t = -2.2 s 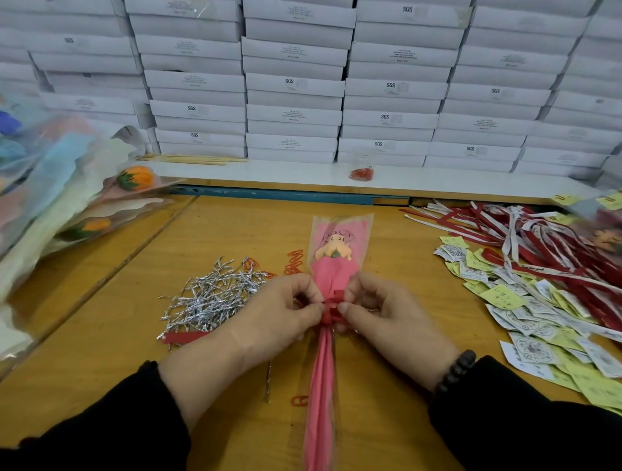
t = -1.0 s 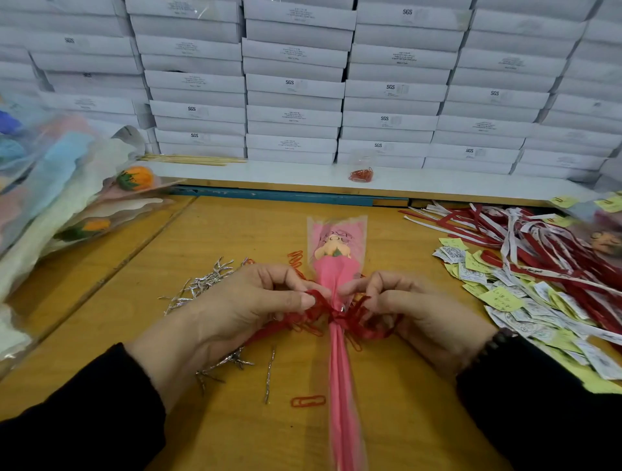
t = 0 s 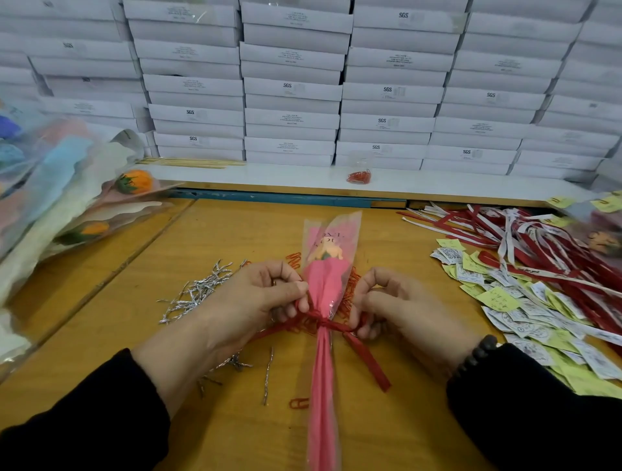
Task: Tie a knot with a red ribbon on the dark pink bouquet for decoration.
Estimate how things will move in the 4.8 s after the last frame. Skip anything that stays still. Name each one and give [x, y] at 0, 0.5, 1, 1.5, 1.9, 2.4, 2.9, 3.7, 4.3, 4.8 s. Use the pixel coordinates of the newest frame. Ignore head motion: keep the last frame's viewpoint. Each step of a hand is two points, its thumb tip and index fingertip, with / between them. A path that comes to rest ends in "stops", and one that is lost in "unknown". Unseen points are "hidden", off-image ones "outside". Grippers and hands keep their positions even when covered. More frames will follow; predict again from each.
dark pink wrapped bouquet: [324, 313] [323, 311] [311, 314] [318, 303] [270, 319] [265, 365] [244, 370] [228, 391] [212, 406] [218, 409]
red ribbon: [324, 321] [322, 317] [313, 329] [316, 324] [255, 350] [242, 395] [204, 391] [164, 415] [135, 437] hidden
left hand: [308, 290]/[303, 292] [316, 286]/[312, 270] [330, 301]/[307, 289] [328, 281]/[311, 279] [304, 265]/[293, 259] [310, 321]/[308, 273] [315, 272]/[307, 277] [309, 278]/[302, 294] [278, 348]/[280, 304] [312, 268]/[304, 263]
right hand: [347, 301]/[350, 300] [331, 291]/[337, 306] [342, 291]/[339, 298] [329, 276]/[335, 284] [288, 318]/[298, 306] [320, 273]/[322, 287] [295, 285]/[298, 284] [302, 285]/[301, 270] [287, 298]/[299, 272] [321, 259]/[314, 279]

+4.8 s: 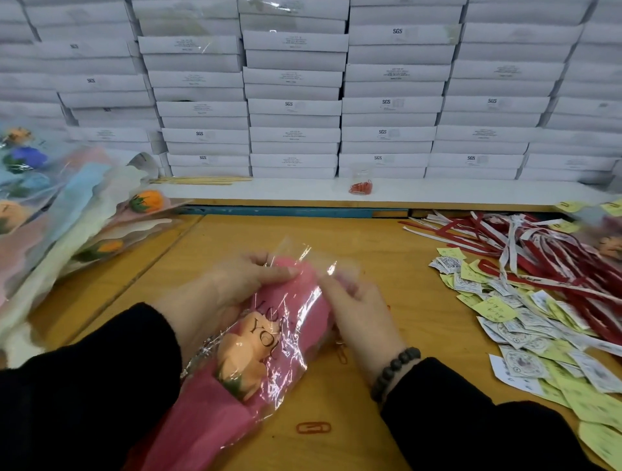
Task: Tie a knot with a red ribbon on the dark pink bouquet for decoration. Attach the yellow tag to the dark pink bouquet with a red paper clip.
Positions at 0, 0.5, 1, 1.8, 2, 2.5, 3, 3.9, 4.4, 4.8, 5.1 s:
dark pink wrapped bouquet: [209, 418] [221, 437] [223, 443] [225, 439] [225, 440] [226, 439] [234, 437] stops
yellow tag: [496, 310] [496, 310] [496, 310] [496, 310] [486, 309] [460, 271] [312, 241] [301, 282] [300, 287] [301, 288] [294, 291]
left hand: [301, 281]/[297, 276] [301, 269]/[296, 273] [302, 278]/[301, 287] [305, 275]/[301, 286] [303, 276]/[301, 286] [305, 275]/[303, 286] [306, 272]/[301, 284] [312, 279]/[316, 286] [306, 258]/[320, 292] [302, 258]/[311, 286] [299, 253]/[306, 286]
right hand: [308, 272]/[302, 292] [304, 298]/[314, 279] [308, 301]/[313, 276] [473, 295]/[491, 292] [475, 306]/[500, 305] [451, 251]/[455, 258] [317, 241]/[323, 232] [306, 265]/[311, 269] [301, 275]/[311, 277] [306, 276]/[316, 277] [296, 277]/[307, 279]

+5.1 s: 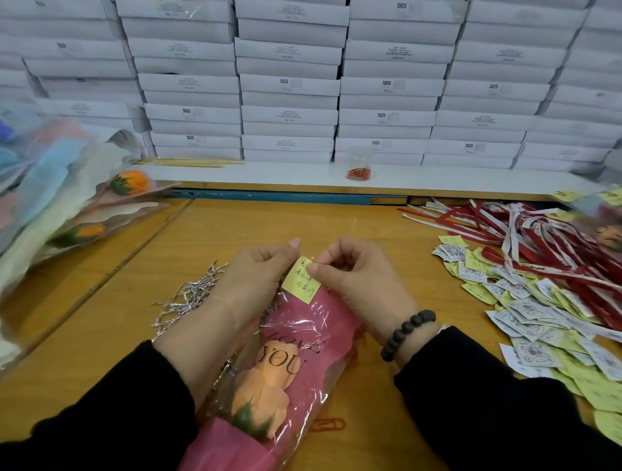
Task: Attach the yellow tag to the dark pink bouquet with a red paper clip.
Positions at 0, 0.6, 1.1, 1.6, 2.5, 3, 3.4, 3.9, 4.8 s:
red paper clip: [391, 302] [391, 302] [391, 302] [391, 297] [330, 258] [336, 258] [328, 258] [322, 262] [313, 274]
left hand: [304, 238]/[313, 274] [312, 266]/[314, 272] [306, 266]/[306, 277] [307, 266]/[310, 278] [312, 268]/[313, 276] stops
right hand: [301, 265]/[314, 267] [317, 252]/[323, 256] [384, 312]/[373, 301] [386, 300]/[379, 294] [331, 249]/[327, 246] [335, 250]/[321, 247] [329, 252]/[333, 249] [323, 255]/[327, 252] [315, 261]/[320, 266]

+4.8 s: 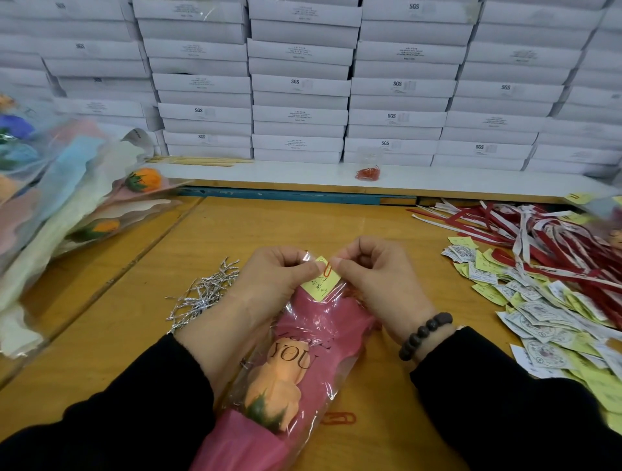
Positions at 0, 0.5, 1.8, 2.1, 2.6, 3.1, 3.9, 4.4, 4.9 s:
dark pink wrapped bouquet: [248, 437] [247, 436] [260, 319] [319, 273] [367, 208] hidden hidden hidden outside
red ribbon: hidden hidden [243, 338] [293, 284] [370, 220] hidden hidden hidden hidden
yellow tag: [321, 280] [319, 279] [218, 167] [233, 151] [226, 131] hidden hidden hidden [588, 210]
red paper clip: [327, 270] [324, 272] [220, 163] [234, 147] [225, 127] hidden hidden hidden hidden
left hand: [328, 267]/[328, 275] [324, 266]/[325, 275] [239, 208]/[250, 211] [293, 232]/[299, 233] [285, 219]/[293, 230] unknown
right hand: [327, 258]/[331, 263] [325, 268]/[331, 270] [234, 347]/[260, 364] [302, 286]/[305, 299] [378, 212]/[380, 212] unknown

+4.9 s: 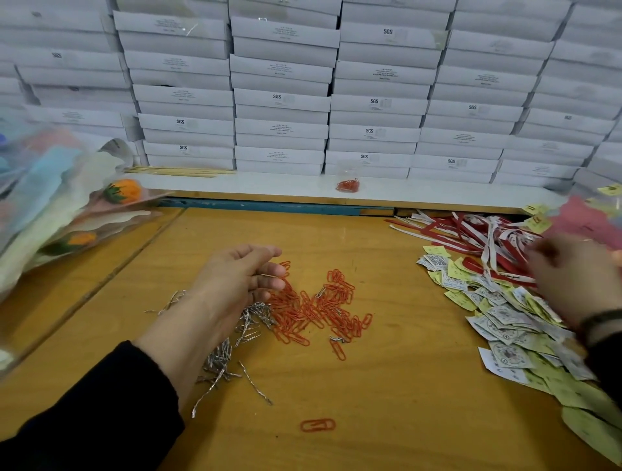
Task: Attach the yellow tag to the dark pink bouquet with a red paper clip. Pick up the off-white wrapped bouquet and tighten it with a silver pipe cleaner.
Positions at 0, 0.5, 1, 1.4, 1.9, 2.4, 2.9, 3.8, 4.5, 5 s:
off-white wrapped bouquet: hidden outside outside outside [52, 265] [179, 273] [284, 288] [339, 309] [315, 298] [312, 300]

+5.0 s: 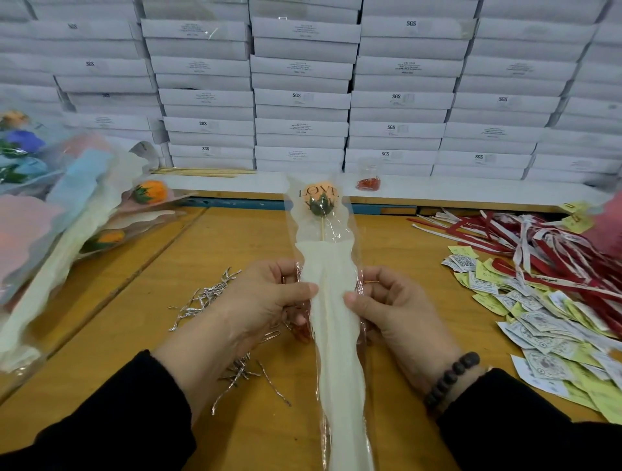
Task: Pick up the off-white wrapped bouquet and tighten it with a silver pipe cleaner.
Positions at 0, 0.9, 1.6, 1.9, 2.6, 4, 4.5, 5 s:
off-white wrapped bouquet: [332, 301] [329, 299] [342, 301] [347, 303] [353, 305] [334, 301] [339, 300] [344, 301]
left hand: [320, 290]/[329, 277] [331, 290]/[326, 270] [336, 287]/[332, 274] [334, 294]/[331, 300] [346, 306]/[343, 321] [337, 294]/[333, 307] [344, 294]/[341, 311] [349, 298]/[356, 307]
right hand: [340, 295]/[340, 279] [317, 293]/[330, 292] [337, 292]/[334, 288] [342, 287]/[341, 276] [347, 281]/[352, 262] [334, 298]/[340, 295] [333, 296]/[344, 294] [340, 293]/[349, 294]

